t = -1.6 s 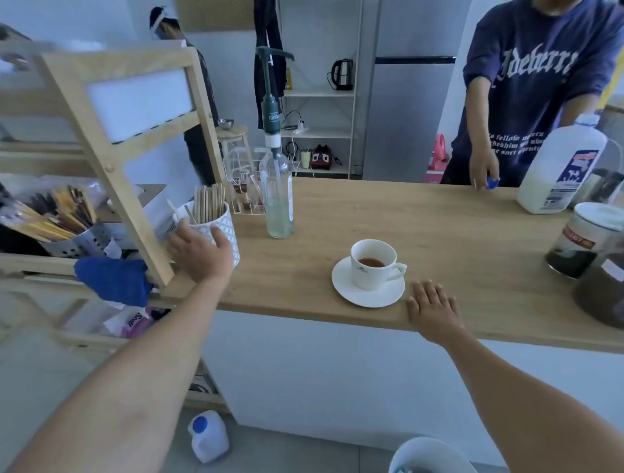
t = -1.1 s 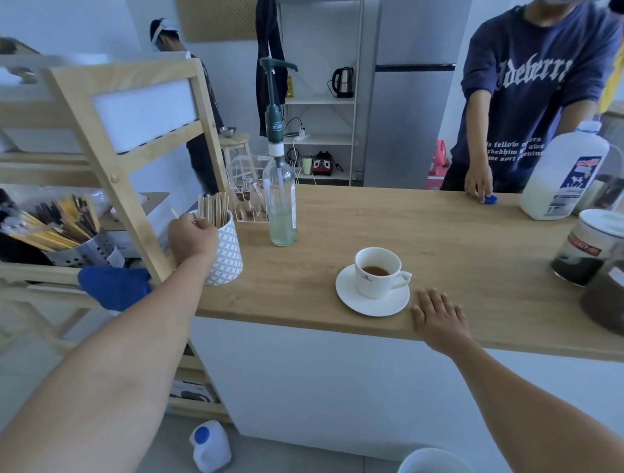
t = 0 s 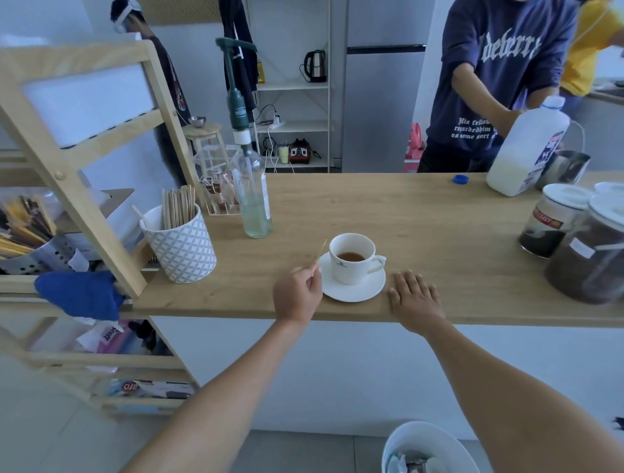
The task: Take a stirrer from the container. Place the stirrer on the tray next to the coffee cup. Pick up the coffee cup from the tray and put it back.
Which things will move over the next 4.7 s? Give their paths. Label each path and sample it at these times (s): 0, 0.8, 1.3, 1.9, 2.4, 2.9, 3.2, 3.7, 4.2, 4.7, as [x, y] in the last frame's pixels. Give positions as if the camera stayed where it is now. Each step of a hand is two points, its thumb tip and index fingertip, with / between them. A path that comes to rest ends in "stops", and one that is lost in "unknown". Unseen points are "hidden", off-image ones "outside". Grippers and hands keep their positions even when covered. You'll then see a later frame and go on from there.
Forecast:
wooden stirrer: [318, 259] [329, 286] [329, 286] [293, 274] [271, 268] [273, 262] stops
white coffee cup: [352, 259] [352, 259] [352, 259] [313, 245] [285, 239] [285, 240] [285, 239] [281, 210] [274, 139] [268, 100]
white saucer: [350, 277] [350, 277] [350, 278] [314, 265] [289, 258] stops
left hand: [316, 270]/[318, 272] [321, 253]/[306, 248] [340, 249]/[328, 264] [301, 237]/[292, 254] [270, 231]/[264, 246] [250, 203]/[251, 229] [244, 206]/[268, 232] [234, 171]/[265, 202] [225, 90]/[258, 126] [204, 42]/[212, 76]
right hand: [394, 288]/[399, 271] [400, 261]/[398, 272] [375, 256]/[377, 275] [336, 244]/[339, 259] [304, 238]/[307, 251] [312, 226]/[310, 239] [308, 232]/[303, 246] [304, 200]/[299, 212] [299, 119]/[290, 133] [295, 78]/[288, 94]

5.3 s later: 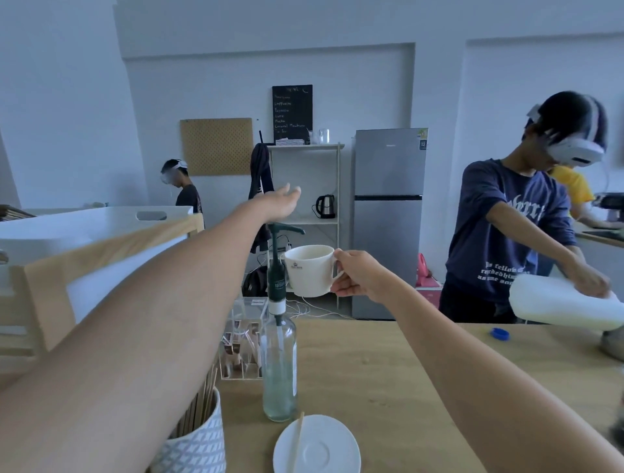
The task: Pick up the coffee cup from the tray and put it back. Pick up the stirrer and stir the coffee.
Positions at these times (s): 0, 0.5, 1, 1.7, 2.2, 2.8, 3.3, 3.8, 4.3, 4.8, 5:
wooden stirrer: [296, 446] [296, 446] [296, 446] [296, 446] [296, 446] [296, 446] [296, 446] [296, 446] [296, 446] [296, 446] [302, 467]
white coffee cup: [310, 270] [306, 262] [305, 270] [308, 278] [302, 282] [304, 328] [316, 408] [314, 449] [314, 456] [302, 461] [302, 461]
left hand: [299, 188]/[286, 186] [308, 214]/[286, 208] [302, 227]/[286, 228] [307, 212]/[287, 216] [287, 185]/[276, 203] [264, 254]/[290, 311] [278, 328]/[299, 377] [279, 362]/[297, 409] [286, 371]/[302, 418] [270, 444]/[263, 422] [275, 447]/[270, 421]
right hand: [339, 251]/[334, 265] [333, 244]/[331, 259] [332, 251]/[332, 269] [333, 261]/[335, 279] [331, 261]/[330, 281] [336, 298]/[339, 319] [347, 378]/[353, 395] [342, 421]/[349, 440] [344, 425]/[344, 447] outside/[290, 468] outside

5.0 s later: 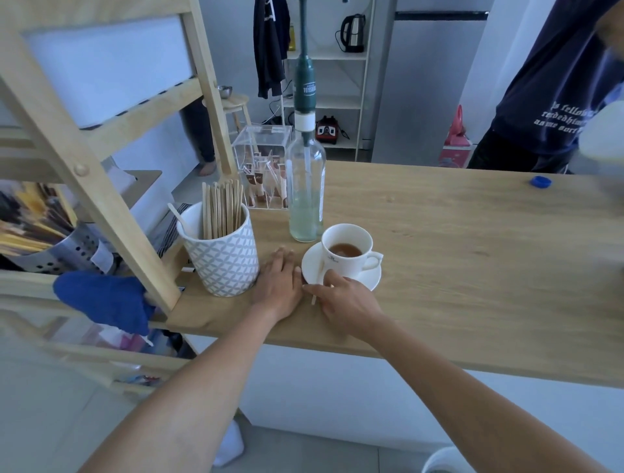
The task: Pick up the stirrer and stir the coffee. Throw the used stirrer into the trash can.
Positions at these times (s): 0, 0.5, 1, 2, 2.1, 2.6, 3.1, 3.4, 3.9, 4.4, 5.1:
wooden stirrer: [318, 284] [326, 244] [350, 228] [343, 236] [355, 237] [355, 235] [352, 232] [370, 214] [386, 249] [397, 246] outside
left hand: [295, 267]/[289, 249] [283, 278]/[280, 260] [284, 276]/[281, 259] [284, 277]/[280, 259] [285, 277]/[280, 259] [284, 276]/[280, 259] [284, 276]/[279, 258] [284, 276]/[280, 258] [284, 276]/[280, 258] [285, 255]/[277, 239] [478, 319]/[471, 287]
right hand: [324, 306]/[308, 296] [332, 241]/[323, 241] [371, 194]/[363, 200] [359, 198]/[350, 207] [369, 196]/[362, 207] [371, 194]/[363, 204] [363, 197]/[358, 207] [418, 183]/[399, 195] [426, 249]/[411, 249] [435, 252]/[417, 253] outside

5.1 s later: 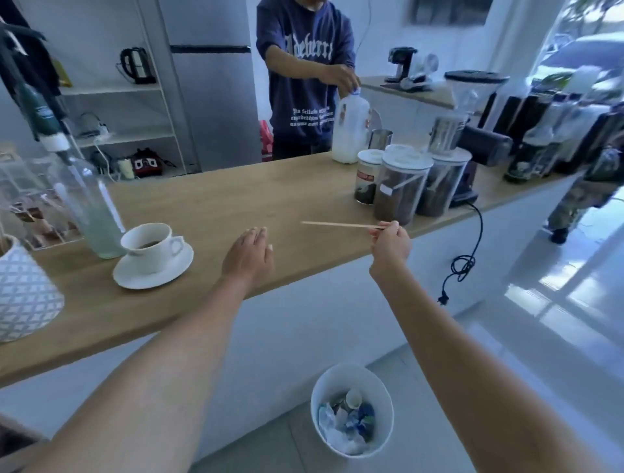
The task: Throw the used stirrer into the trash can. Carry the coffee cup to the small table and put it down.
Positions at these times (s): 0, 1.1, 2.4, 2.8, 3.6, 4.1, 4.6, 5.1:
white coffee cup: [149, 247] [149, 247] [149, 247] [149, 247] [156, 245] [228, 229] [400, 252] outside
white saucer: [153, 264] [153, 264] [153, 264] [153, 264] [159, 263] [226, 247] [392, 271] outside
left hand: [265, 245]/[260, 228] [317, 283]/[309, 259] [143, 268]/[123, 249] [112, 244]/[105, 267] [133, 236]/[127, 259] [211, 218]/[204, 238] [385, 238]/[374, 261] outside/[616, 340]
right hand: [394, 223]/[378, 226] [390, 345]/[396, 341] [211, 250]/[226, 233] [188, 228]/[205, 245] [179, 239]/[190, 252] [246, 231]/[252, 244] [420, 258]/[414, 270] outside

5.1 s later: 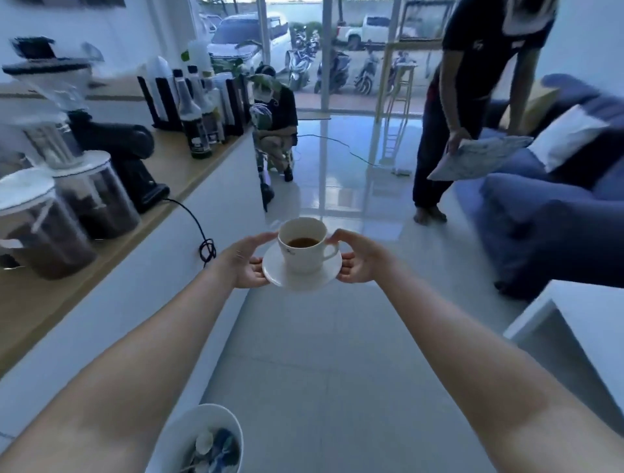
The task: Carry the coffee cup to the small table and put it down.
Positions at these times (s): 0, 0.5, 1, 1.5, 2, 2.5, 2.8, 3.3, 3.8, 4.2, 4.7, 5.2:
white coffee cup: [303, 245] [451, 218] [567, 205] outside outside outside outside outside outside outside outside outside
white saucer: [301, 264] [442, 234] [551, 219] outside outside outside outside outside outside outside outside outside
left hand: [286, 236]/[277, 261] [438, 203]/[423, 225] [558, 189]/[539, 202] outside outside outside outside outside outside outside outside outside
right hand: [324, 247]/[325, 259] [470, 221]/[465, 237] [589, 210]/[576, 224] outside outside outside outside outside outside outside outside outside

